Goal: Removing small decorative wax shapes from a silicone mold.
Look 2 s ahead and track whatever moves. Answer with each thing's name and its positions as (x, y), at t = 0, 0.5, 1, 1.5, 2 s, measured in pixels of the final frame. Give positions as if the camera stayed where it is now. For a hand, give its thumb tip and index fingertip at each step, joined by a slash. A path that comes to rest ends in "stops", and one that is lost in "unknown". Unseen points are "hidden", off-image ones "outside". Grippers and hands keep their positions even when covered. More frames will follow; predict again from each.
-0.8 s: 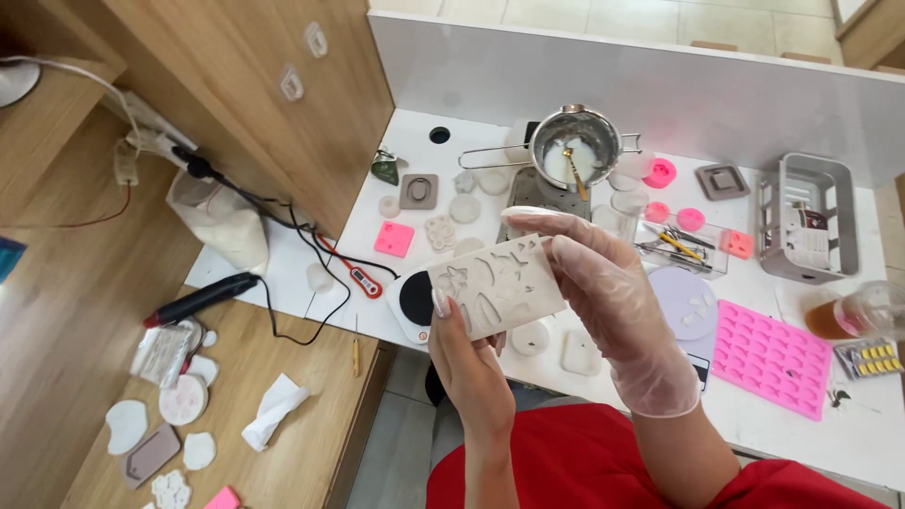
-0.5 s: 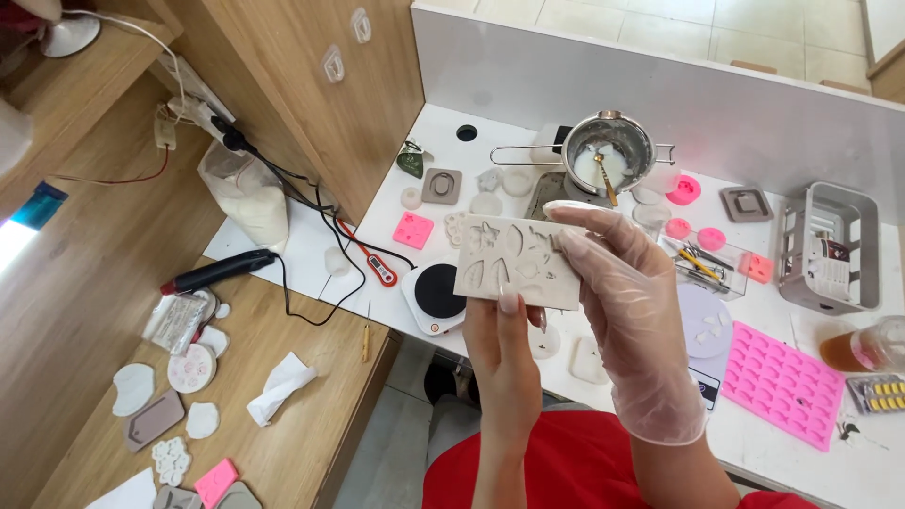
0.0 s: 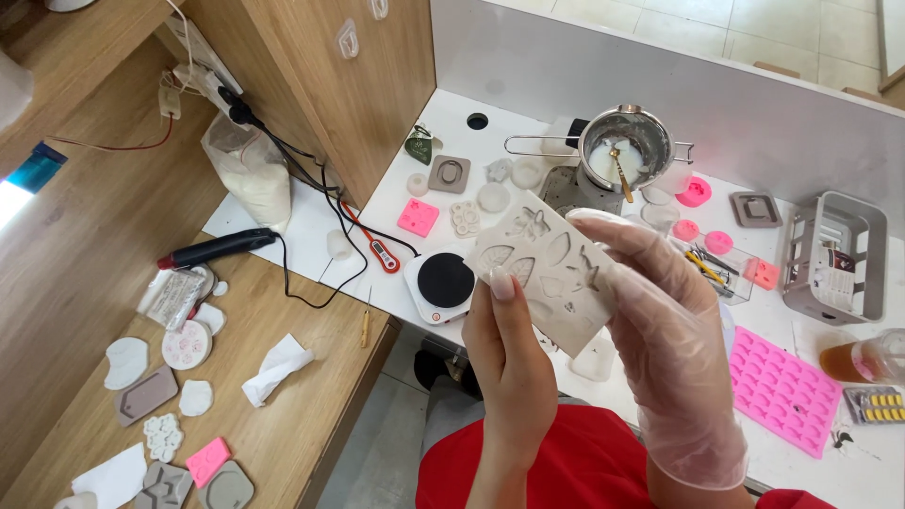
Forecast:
white rectangular silicone mold: (544, 273) (553, 269) (542, 258) (529, 264) (523, 257)
left hand: (500, 280)/(542, 285) (515, 287)/(532, 320) (507, 287)/(528, 316) (516, 288)/(537, 311) (518, 277)/(539, 294)
right hand: (604, 280)/(587, 216) (593, 268)/(602, 226) (580, 317)/(616, 283) (535, 325)/(572, 275) (543, 306)/(568, 269)

